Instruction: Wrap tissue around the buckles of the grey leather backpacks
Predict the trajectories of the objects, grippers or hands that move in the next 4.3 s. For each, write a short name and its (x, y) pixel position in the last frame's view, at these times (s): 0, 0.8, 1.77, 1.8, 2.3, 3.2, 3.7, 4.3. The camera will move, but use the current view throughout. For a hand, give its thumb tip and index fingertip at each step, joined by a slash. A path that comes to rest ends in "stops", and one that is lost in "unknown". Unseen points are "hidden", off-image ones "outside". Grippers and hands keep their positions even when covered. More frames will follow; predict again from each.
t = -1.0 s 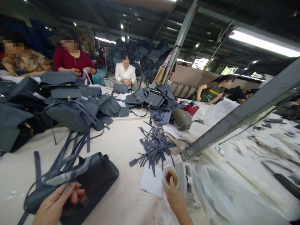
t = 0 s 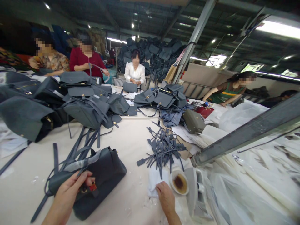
grey leather backpack with wrapped handle: (90, 179) (90, 181) (89, 181) (89, 181) (90, 181) (82, 191) (78, 194) (79, 193)
white tissue sheet: (158, 181) (159, 184) (158, 190) (158, 190) (158, 190) (114, 203) (92, 206) (83, 208)
left hand: (90, 172)/(92, 176) (88, 172)/(90, 173) (89, 170)/(90, 172) (89, 170)/(90, 173) (89, 170)/(90, 172) (85, 177)/(85, 179) (82, 185)/(78, 189) (71, 214)/(85, 200)
right hand: (158, 188)/(156, 190) (159, 188)/(159, 193) (158, 185)/(156, 188) (158, 185)/(156, 187) (157, 186)/(156, 187) (117, 194)/(116, 184) (79, 185)/(79, 188) (77, 196)/(81, 186)

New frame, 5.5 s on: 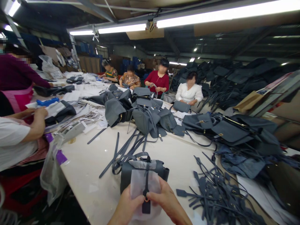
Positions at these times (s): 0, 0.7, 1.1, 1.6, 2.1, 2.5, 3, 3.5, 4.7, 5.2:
white tissue sheet: (145, 194) (147, 197) (143, 199) (146, 192) (145, 192) (148, 191) (152, 194) (154, 197) hidden hidden
left hand: (146, 197)/(146, 186) (149, 190)/(146, 188) (147, 195)/(149, 188) (150, 177)/(150, 181) (149, 177)/(149, 180) (146, 190)/(149, 188) (154, 181)/(153, 183) (154, 182)/(149, 184) unknown
right hand: (147, 196)/(146, 178) (152, 194)/(150, 190) (148, 198)/(146, 190) (152, 213)/(154, 204) unknown

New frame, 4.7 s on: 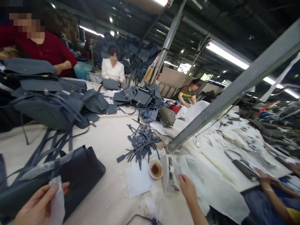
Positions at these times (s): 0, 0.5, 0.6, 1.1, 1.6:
grey leather backpack with wrapped handle: hidden hidden (54, 182) (52, 194) (49, 198)
white tissue sheet: hidden hidden (51, 197) (51, 207) (49, 209)
small piece of clear tape: hidden (177, 190) (168, 191) (66, 196) (53, 193)
right hand: (177, 173)/(176, 177) (178, 189)/(178, 196) unknown

